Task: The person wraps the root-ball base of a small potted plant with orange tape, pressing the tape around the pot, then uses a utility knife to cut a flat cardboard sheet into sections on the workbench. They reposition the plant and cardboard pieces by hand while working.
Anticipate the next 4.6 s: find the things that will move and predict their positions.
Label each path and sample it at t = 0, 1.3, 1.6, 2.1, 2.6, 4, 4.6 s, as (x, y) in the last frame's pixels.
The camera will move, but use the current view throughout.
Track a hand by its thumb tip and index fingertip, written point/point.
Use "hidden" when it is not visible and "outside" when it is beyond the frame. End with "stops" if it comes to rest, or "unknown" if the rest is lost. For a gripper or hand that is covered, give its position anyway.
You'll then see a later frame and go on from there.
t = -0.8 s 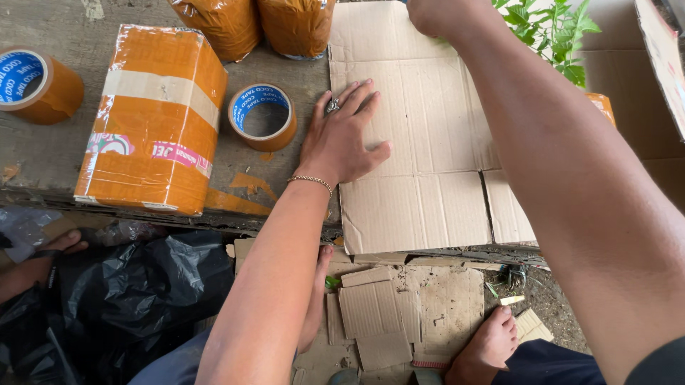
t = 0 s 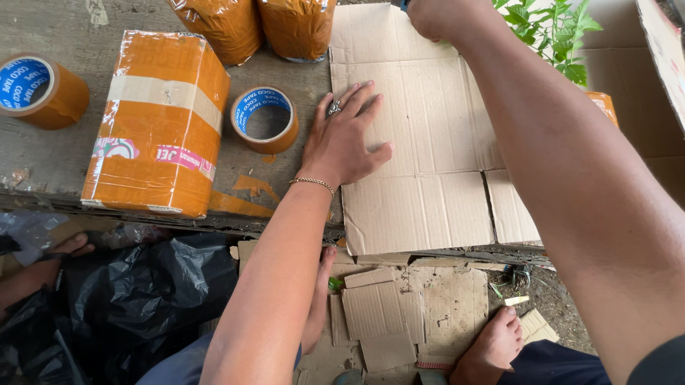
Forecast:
blue utility knife: (405, 4) (414, 36) (416, 46) (418, 60) outside (417, 67) (442, 197)
left hand: (387, 149)/(377, 98) (387, 147)/(377, 96) (387, 146)/(376, 95) (387, 146)/(376, 95) (387, 148)/(377, 97) (388, 141)/(379, 93) (391, 129)/(385, 83)
right hand: (424, 10)/(425, 24) (439, 31)/(438, 50) (437, 45)/(433, 56) (440, 57)/(445, 74) (431, 6)/(430, 11) (432, 74)/(428, 78) (459, 219)/(450, 205)

